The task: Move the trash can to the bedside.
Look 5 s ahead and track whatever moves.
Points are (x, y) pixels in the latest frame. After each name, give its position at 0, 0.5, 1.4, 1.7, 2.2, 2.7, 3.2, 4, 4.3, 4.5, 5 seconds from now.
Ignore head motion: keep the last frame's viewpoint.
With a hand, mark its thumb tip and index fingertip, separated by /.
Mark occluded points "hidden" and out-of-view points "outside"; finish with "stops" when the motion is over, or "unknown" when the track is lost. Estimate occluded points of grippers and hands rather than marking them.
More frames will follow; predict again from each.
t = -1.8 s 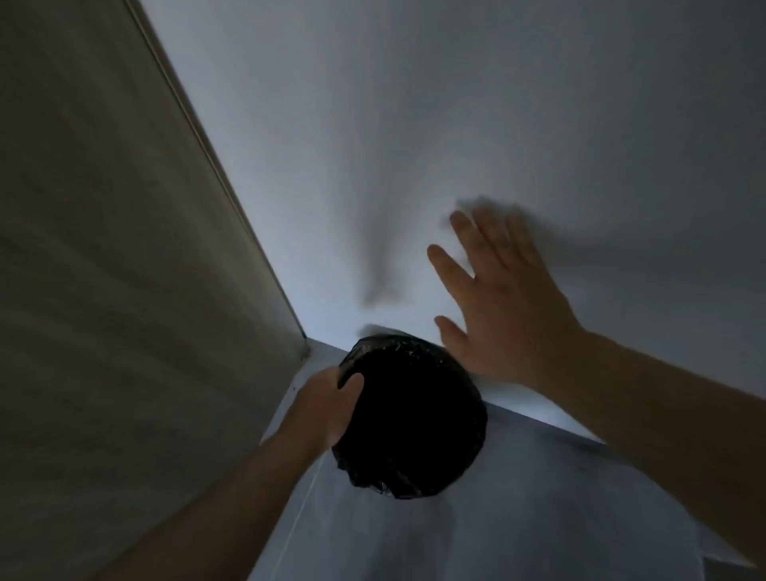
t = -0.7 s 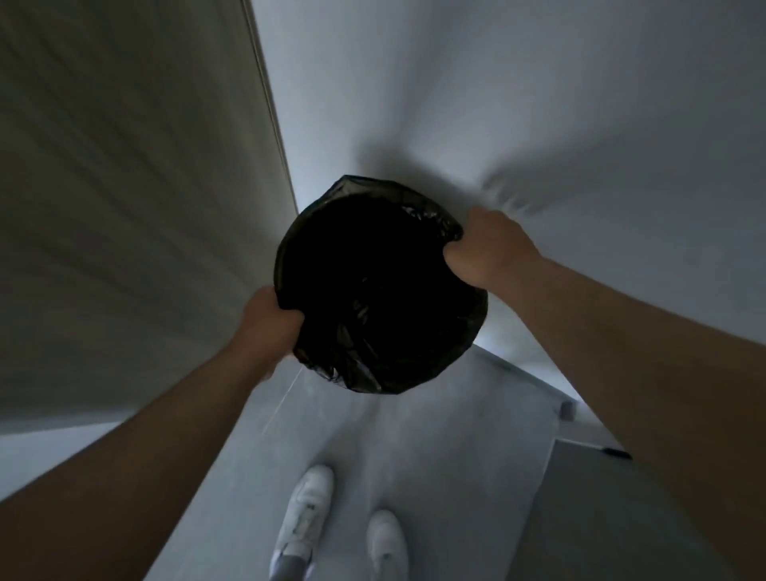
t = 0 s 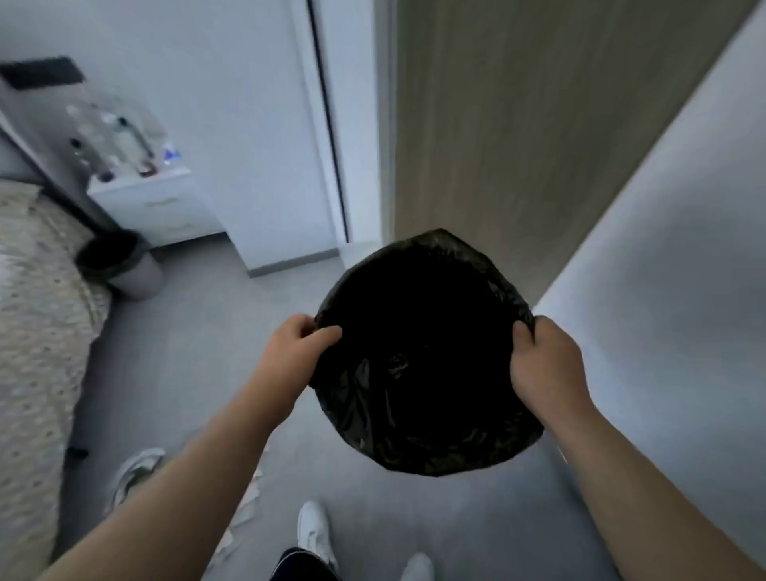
trash can with black liner: (429, 353) (80, 378) outside outside outside (128, 395) (176, 391) (297, 431) (299, 438) (303, 439) (292, 431)
left hand: (343, 329)/(332, 339) outside outside outside outside (51, 423)/(54, 420) (108, 413)/(110, 408) (241, 428)/(245, 427) (245, 433)/(252, 431) (249, 434)/(256, 432) (182, 425)/(185, 424)
right hand: (519, 319)/(515, 344) (117, 299)/(132, 327) outside outside outside (141, 373)/(144, 386) (194, 379)/(193, 392) (316, 425)/(311, 440) (320, 433)/(314, 448) (324, 436)/(319, 448) (255, 407)/(270, 395)

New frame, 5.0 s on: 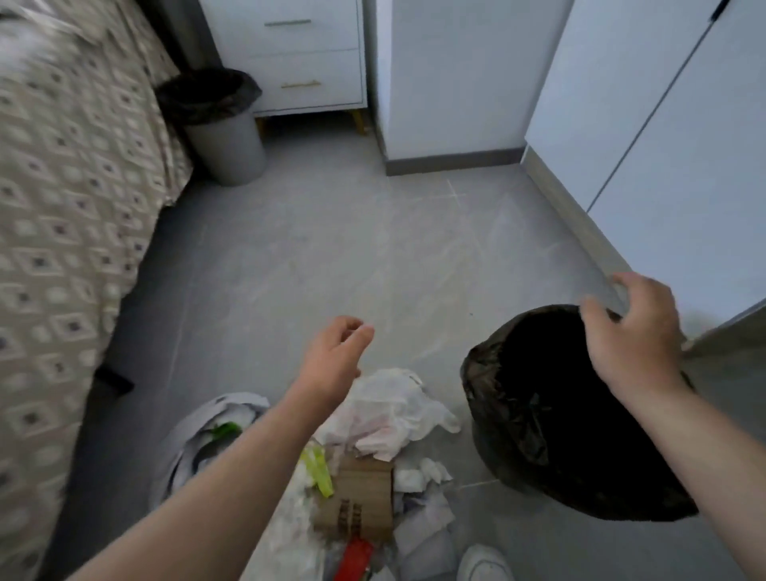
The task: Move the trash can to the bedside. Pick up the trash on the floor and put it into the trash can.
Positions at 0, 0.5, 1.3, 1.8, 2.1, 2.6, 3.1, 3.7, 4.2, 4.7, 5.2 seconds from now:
torn white and green mailer bag: (213, 431) (213, 431) (221, 421) (176, 363) (188, 306) (546, 213) (626, 338) (586, 384) (573, 386) (562, 408) (562, 408)
yellow-green strip wrapper: (318, 468) (318, 468) (307, 464) (286, 428) (311, 378) (652, 210) (744, 275) (605, 342) hidden hidden hidden
left hand: (369, 327)/(370, 330) (247, 445)/(247, 449) (204, 433)/(203, 422) (148, 380)/(154, 392) (173, 331)/(170, 358) (492, 237)/(515, 266) (581, 345)/(603, 308) (563, 424)/(503, 324) (552, 427)/(497, 323) (385, 428)/(350, 367) (257, 477)/(223, 464)
right hand: (589, 297)/(606, 279) (327, 427)/(331, 414) (297, 450)/(303, 449) (281, 415)/(286, 415) (305, 359)/(313, 362) (646, 192)/(672, 198) (749, 257)/outside (602, 329)/(603, 325) (523, 413)/(542, 354) (450, 352)/(454, 309) (349, 469)/(347, 473)

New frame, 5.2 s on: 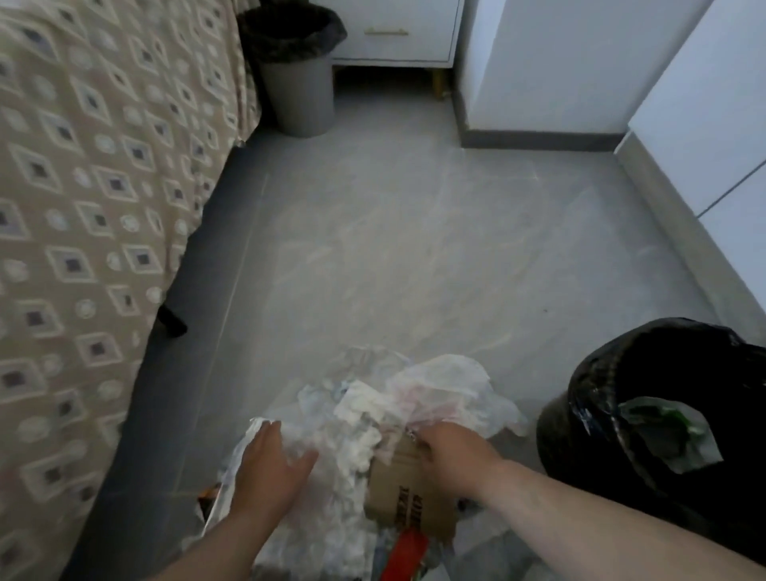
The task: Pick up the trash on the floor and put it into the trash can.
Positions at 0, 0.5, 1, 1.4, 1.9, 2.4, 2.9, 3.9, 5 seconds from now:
brown cardboard piece: (409, 489) (411, 495) (425, 499) (476, 492) (599, 468) (745, 435) outside outside (644, 418)
large clear plastic bag: (323, 443) (320, 444) (338, 439) (342, 372) (361, 89) hidden outside outside (682, 424)
left hand: (314, 448)/(277, 426) (317, 462)/(299, 447) (296, 441)/(306, 433) (313, 371)/(312, 373) (340, 227)/(322, 241) unknown
right hand: (419, 460)/(415, 463) (413, 496)/(420, 423) (429, 483)/(425, 460) (481, 473)/(471, 453) (619, 453)/(629, 428) outside/(760, 376) outside outside (604, 464)/(626, 409)

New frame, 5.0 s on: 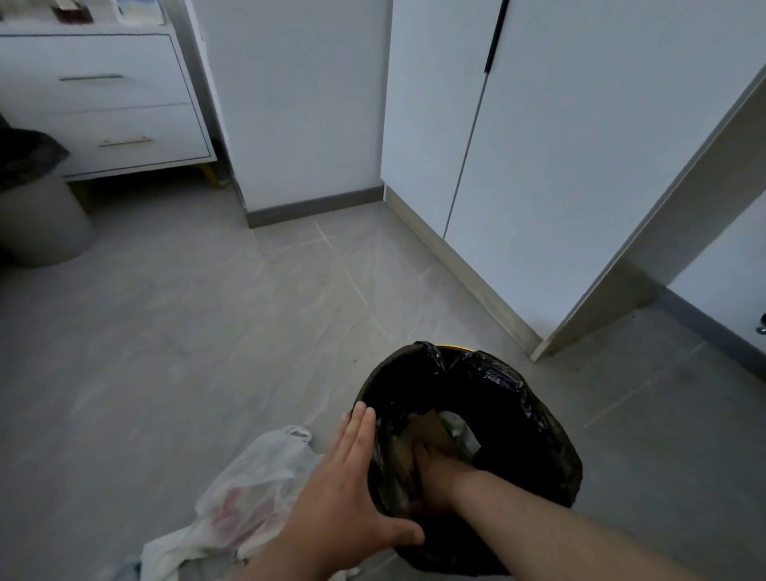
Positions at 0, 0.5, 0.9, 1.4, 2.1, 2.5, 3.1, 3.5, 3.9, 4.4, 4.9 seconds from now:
brown cardboard piece: (426, 441) (430, 450) (433, 459) (433, 459) (433, 459) (433, 459) (433, 459) (433, 459) (433, 459) hidden hidden
frosted plastic pouch: hidden outside outside outside outside outside (373, 398) (462, 435) (441, 474) hidden hidden
glossy white plastic pouch: hidden outside outside outside outside (160, 557) (465, 309) (511, 331) (469, 414) (429, 442) (448, 440)
left hand: (425, 529)/(366, 396) outside/(44, 569) outside outside outside outside (341, 397)/(329, 395) (446, 422)/(428, 400) (440, 499)/(378, 401) (441, 518)/(371, 402) (443, 520)/(372, 401)
right hand: (401, 509)/(417, 437) (233, 451)/(237, 440) outside/(203, 575) outside/(238, 570) (209, 563)/(194, 565) (170, 516)/(166, 503) (485, 290)/(486, 286) (533, 316)/(531, 314) (475, 399)/(478, 395) (382, 489)/(397, 420) (428, 401)/(437, 357)

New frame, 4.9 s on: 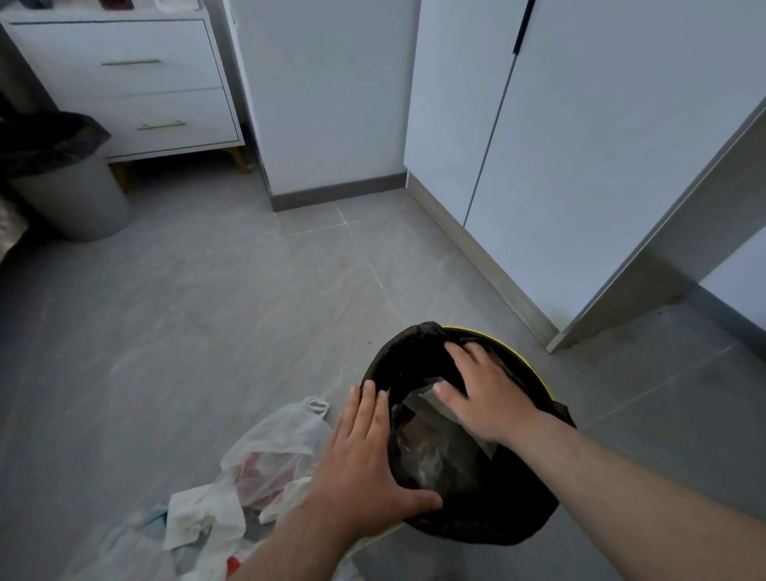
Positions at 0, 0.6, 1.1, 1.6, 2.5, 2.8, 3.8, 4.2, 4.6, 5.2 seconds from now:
small clear plastic film: hidden (114, 568) (114, 568) outside (105, 453) (339, 374) hidden hidden hidden hidden
crumpled white and red wrapper: hidden (295, 540) (295, 540) (301, 548) (260, 420) (418, 350) (411, 422) (416, 432) (422, 431) (434, 429)
left hand: (441, 489)/(380, 376) outside/(186, 499) outside outside (73, 471)/(53, 476) (321, 379)/(317, 379) (430, 498)/(373, 378) (429, 504)/(371, 378) (328, 522)/(269, 416) outside
right hand: (434, 380)/(447, 339) (276, 464)/(293, 471) (249, 563)/(256, 524) (269, 565)/(271, 550) (226, 451)/(226, 418) (407, 347)/(420, 343) (415, 439)/(423, 388) (392, 465)/(406, 415) (349, 427)/(365, 371) (194, 512)/(203, 502)

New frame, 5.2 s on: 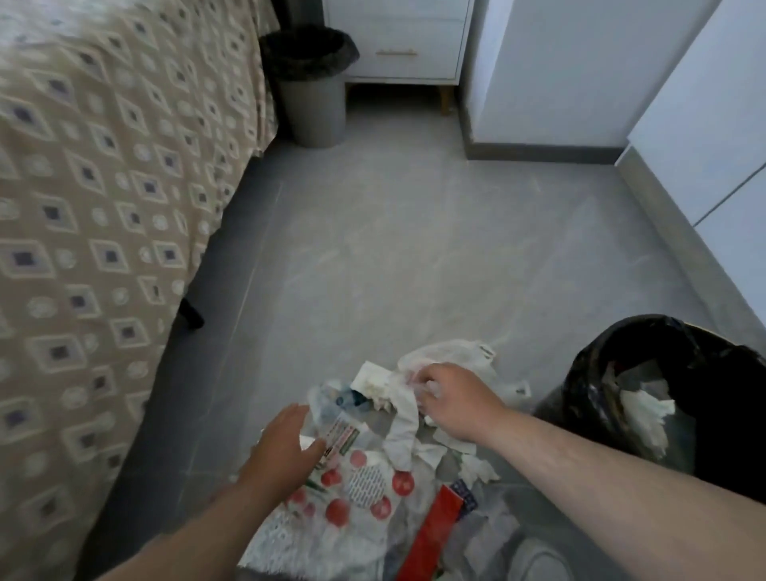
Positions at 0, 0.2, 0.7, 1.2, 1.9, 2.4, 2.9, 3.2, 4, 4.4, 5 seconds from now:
round printed label: (365, 484) (365, 484) (365, 484) (365, 484) (327, 448) (471, 330) (651, 397) (628, 395) stops
white tissue scrap: (402, 425) (402, 425) (398, 439) (393, 451) (392, 431) (562, 310) outside (723, 374) (659, 382) hidden hidden
left hand: (326, 435)/(305, 400) (321, 442)/(294, 418) (336, 473)/(314, 431) (366, 485)/(314, 433) (324, 428)/(322, 436) (470, 313)/(472, 317) (693, 395)/(671, 400) (694, 466)/(634, 345) (667, 470)/(620, 347) (426, 466)/(383, 392) (342, 474)/(275, 456)
right hand: (420, 392)/(419, 388) (408, 434)/(409, 416) (403, 437)/(401, 418) (401, 440)/(401, 442) (403, 423)/(408, 434) (578, 313)/(588, 325) outside (732, 391)/(713, 375) (609, 429)/(604, 393) (582, 332)/(580, 343) (451, 434)/(456, 408)

